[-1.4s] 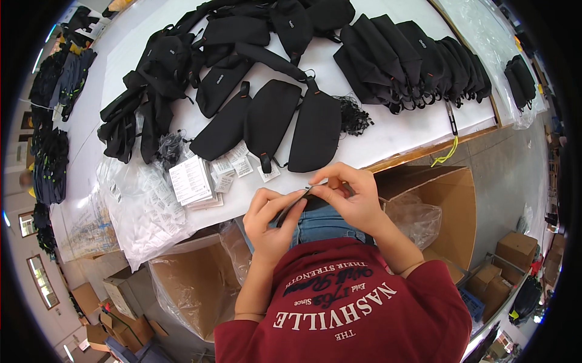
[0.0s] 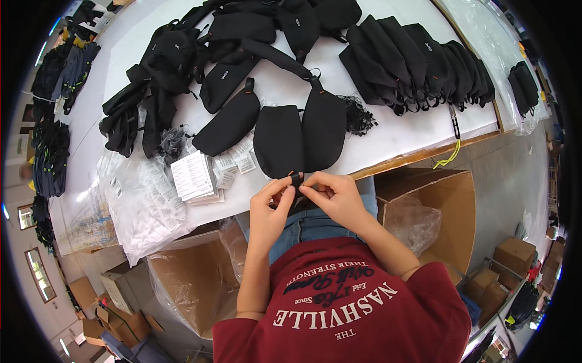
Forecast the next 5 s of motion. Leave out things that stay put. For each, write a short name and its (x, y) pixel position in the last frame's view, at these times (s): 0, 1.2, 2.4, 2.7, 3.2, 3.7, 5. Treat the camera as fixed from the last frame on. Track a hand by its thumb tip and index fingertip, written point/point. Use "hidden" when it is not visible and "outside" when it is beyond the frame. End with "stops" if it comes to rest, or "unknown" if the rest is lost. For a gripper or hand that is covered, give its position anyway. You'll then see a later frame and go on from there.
black zip pouch: (278, 142) (280, 150) (277, 154) (277, 154) (277, 154) (280, 161) (305, 184)
black and white hang tag: (305, 200) (310, 200) (309, 188) (309, 187) (309, 186) (332, 219) hidden
left hand: (292, 190)/(294, 178) (281, 190)/(278, 187) (305, 201)/(304, 201) (305, 201)/(303, 201) (306, 202)/(304, 203) (323, 224)/(321, 220) (286, 199)/(292, 190)
right hand: (305, 190)/(309, 190) (322, 192)/(322, 188) (313, 191)/(316, 191) (312, 193)/(313, 194) (311, 194)/(313, 194) (305, 172)/(305, 188) (331, 196)/(334, 190)

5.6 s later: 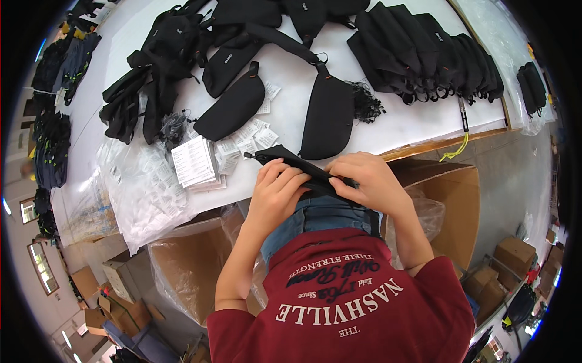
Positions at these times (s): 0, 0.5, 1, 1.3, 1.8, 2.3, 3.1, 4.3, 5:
black zip pouch: (305, 172) (306, 172) (307, 178) (309, 177) (304, 167) (304, 170) (299, 168) (291, 164) (290, 155)
black and white hang tag: hidden hidden hidden hidden (379, 192) (417, 173) (377, 102) hidden hidden
left hand: (304, 189)/(306, 176) (296, 189)/(304, 176) (299, 204)/(300, 193) (308, 191)/(307, 168) (312, 185)/(309, 160) (311, 185)/(306, 161) (301, 188)/(299, 168) (244, 155)/(239, 146) (263, 164)/(233, 147)
right hand: (336, 182)/(337, 176) (334, 183)/(335, 175) (324, 165)/(327, 158) (339, 196)/(350, 169) (382, 184)/(386, 177) (416, 181)/(416, 179) (374, 103)/(375, 110) (323, 176)/(330, 168) (320, 173)/(326, 166)

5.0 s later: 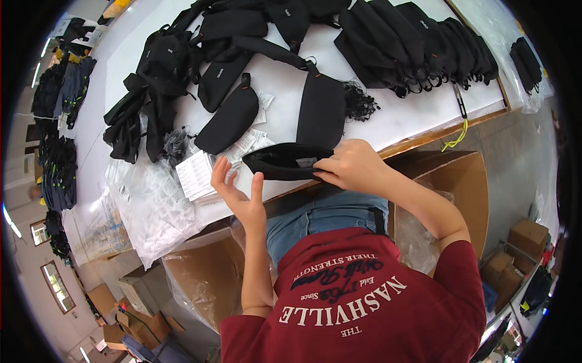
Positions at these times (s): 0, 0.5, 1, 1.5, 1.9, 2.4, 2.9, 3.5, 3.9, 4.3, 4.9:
black zip pouch: (288, 162) (272, 174) (299, 175) (308, 182) (274, 170) (297, 166) (304, 180) (292, 166) (311, 178) (314, 183) (442, 11)
left hand: (263, 173)/(232, 159) (255, 173)/(267, 160) (296, 178)/(296, 162) (307, 184)/(308, 170) (255, 158)/(271, 155) (293, 170)/(292, 163) (304, 182)/(302, 176) (274, 172)/(285, 161) (279, 194)/(257, 165) (274, 182)/(269, 174) (220, 183)/(206, 169)
right hand: (320, 176)/(325, 169) (327, 169)/(318, 161) (321, 164)/(313, 132) (329, 155)/(332, 149) (317, 215)/(314, 208) (315, 187)/(298, 163) (319, 137)/(310, 112) (328, 198)/(307, 178) (343, 177)/(337, 152) (353, 173)/(345, 158) (464, 41)/(470, 32)

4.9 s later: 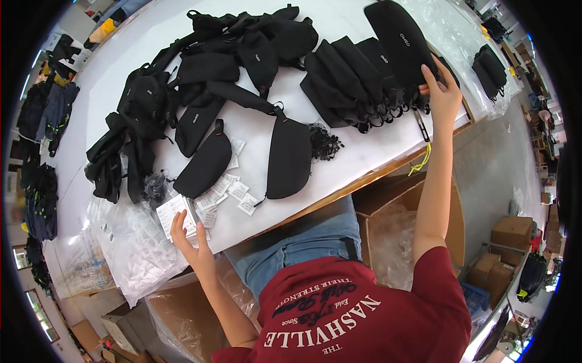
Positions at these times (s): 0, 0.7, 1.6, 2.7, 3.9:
black zip pouch: (400, 43) (376, 58) stops
black and white hang tag: (176, 216) (176, 216) (176, 215) (278, 226) (282, 248)
thin black tag string: hidden hidden (358, 142) (302, 213) (292, 227)
left hand: (198, 224)/(184, 212) (182, 224)/(158, 226) (175, 226)/(163, 225) (289, 223)/(284, 221) (285, 230)/(287, 230)
right hand: (420, 69)/(427, 58) (352, 137)/(356, 131) (361, 144)/(362, 134) (302, 217)/(303, 211) (296, 232)/(299, 226)

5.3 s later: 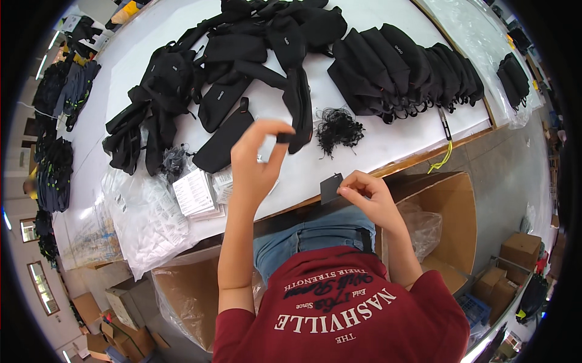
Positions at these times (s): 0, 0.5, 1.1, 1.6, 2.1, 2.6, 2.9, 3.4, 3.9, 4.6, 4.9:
black zip pouch: (297, 107) (287, 154) (286, 161) (292, 162) stops
black and white hang tag: (331, 189) (304, 206) (305, 201) (314, 196) (309, 203) hidden hidden hidden hidden hidden hidden
thin black tag string: (340, 181) (302, 194) (303, 193) (315, 201) (315, 209) (313, 208) hidden hidden hidden hidden hidden
left hand: (283, 143)/(285, 133) (292, 201)/(288, 194) (266, 200)/(267, 198) (306, 212)/(304, 210) (310, 215)/(306, 214) (311, 215)/(306, 218) (309, 218)/(305, 219) (315, 215)/(311, 216) stops
right hand: (341, 190)/(342, 193) (305, 198)/(305, 194) (326, 187)/(330, 181) (326, 191)/(322, 188) (320, 202)/(316, 194) (316, 205)/(317, 200) (312, 213)/(315, 208) (315, 208)/(315, 200) (318, 204)/(316, 193) stops

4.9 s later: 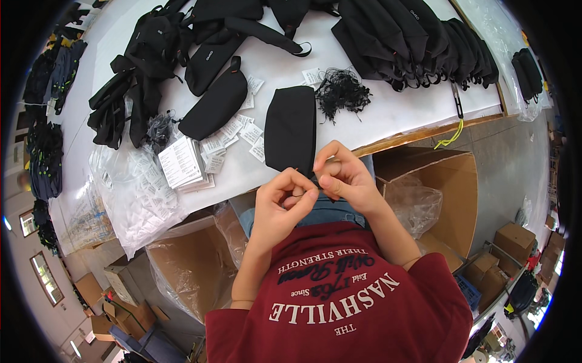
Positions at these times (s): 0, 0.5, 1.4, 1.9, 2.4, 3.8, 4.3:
black zip pouch: (290, 128) (290, 128) (290, 128) (290, 140) (304, 167) (277, 204) (284, 208)
black and white hang tag: hidden hidden (324, 187) (339, 200) hidden hidden (331, 195)
left hand: (314, 192)/(310, 193) (317, 196)/(312, 198) (314, 200)/(309, 200) (330, 225)/(328, 223) (287, 177)/(290, 168) (293, 240)/(312, 220) (278, 223)/(289, 190)
right hand: (322, 179)/(318, 166) (320, 187)/(317, 176) (326, 161)/(323, 156) (314, 147)/(314, 153) (326, 173)/(331, 170) (292, 193)/(295, 190) (323, 221)/(317, 187)

